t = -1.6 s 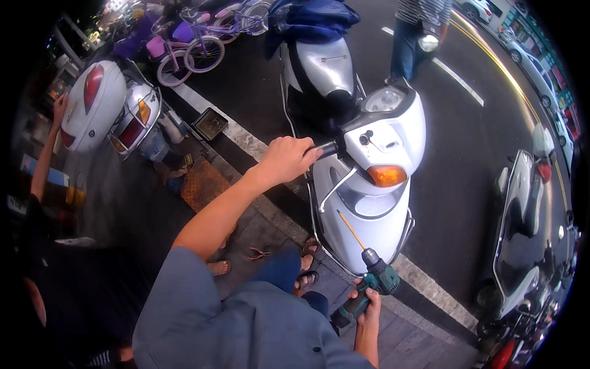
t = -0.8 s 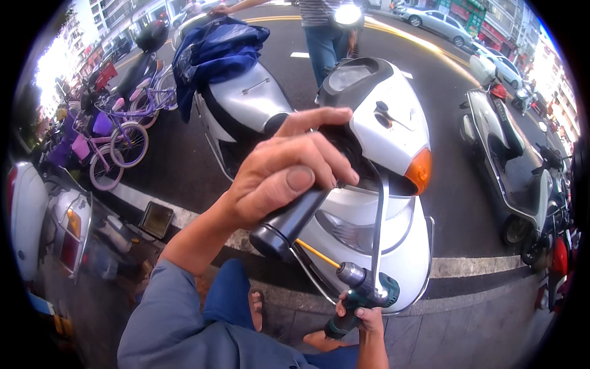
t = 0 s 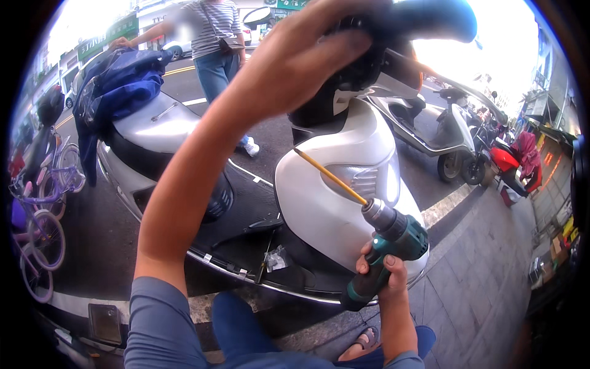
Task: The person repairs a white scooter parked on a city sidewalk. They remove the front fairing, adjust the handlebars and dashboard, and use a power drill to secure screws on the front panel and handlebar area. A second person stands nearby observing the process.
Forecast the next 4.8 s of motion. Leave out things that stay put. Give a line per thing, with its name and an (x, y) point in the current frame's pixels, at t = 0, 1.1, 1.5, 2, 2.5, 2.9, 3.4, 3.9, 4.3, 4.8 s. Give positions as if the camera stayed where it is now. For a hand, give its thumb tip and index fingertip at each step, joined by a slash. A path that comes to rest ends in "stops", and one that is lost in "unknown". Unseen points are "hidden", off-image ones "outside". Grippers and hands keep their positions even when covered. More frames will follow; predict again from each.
teal cordless drill with yellow bit: (395, 242) (319, 339) (379, 337) hidden hidden hidden hidden hidden hidden hidden
white and black scooter handlebar assembly: (355, 51) (335, 47) (318, 42) (324, 51) (328, 52) (328, 50) (332, 52) (328, 56) (335, 41) (330, 51)
left hand: (355, 33)/(370, 23) (326, 98)/(322, 85) (324, 91)/(316, 79) (340, 100)/(335, 87) (338, 100)/(332, 91) (334, 103)/(328, 95) (333, 106)/(325, 97) (297, 105)/(292, 90) outside/(364, 46) (130, 63)/(186, 124)
right hand: (387, 261)/(369, 239) (325, 344)/(327, 340) (363, 274)/(354, 247) (382, 112)/(372, 85) (367, 110)/(363, 103) (355, 113)/(356, 111) (386, 121)/(382, 104) (336, 127)/(334, 112) (354, 120)/(349, 104) (334, 162)/(345, 135)

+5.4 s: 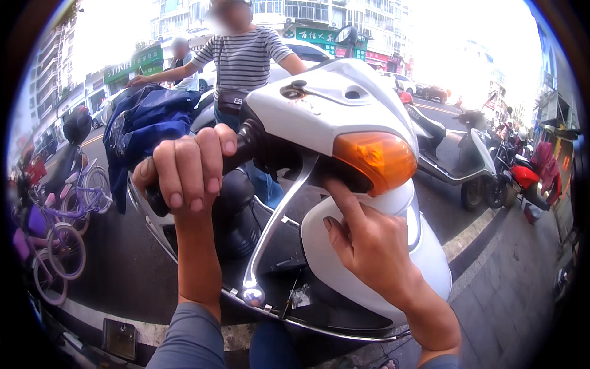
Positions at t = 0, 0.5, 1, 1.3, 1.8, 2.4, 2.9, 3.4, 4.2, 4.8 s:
teal cordless drill with yellow bit: hidden hidden hidden hidden (378, 351) (287, 259) (205, 226) (201, 195) (201, 193) (160, 223)
white and black scooter handlebar assembly: (327, 120) (333, 120) (331, 122) (342, 117) (334, 111) (334, 121) stops
left hand: (142, 166)/(172, 210) (147, 150)/(175, 206) (144, 152)/(176, 207) (172, 126)/(209, 188) (448, 54)/(453, 96) (318, 318)/(261, 255) (233, 240)/(248, 221) (213, 197)/(241, 179) (217, 189)/(241, 171) (206, 125)/(232, 135)
right hand: (338, 224)/(336, 187) (346, 362)/(345, 359) outside/(356, 368) (359, 368)/(361, 365) (384, 365)/(388, 342) (283, 304)/(303, 267) (329, 148)/(312, 151) (340, 138)/(332, 136) (338, 133)/(327, 132) (427, 148)/(435, 131)

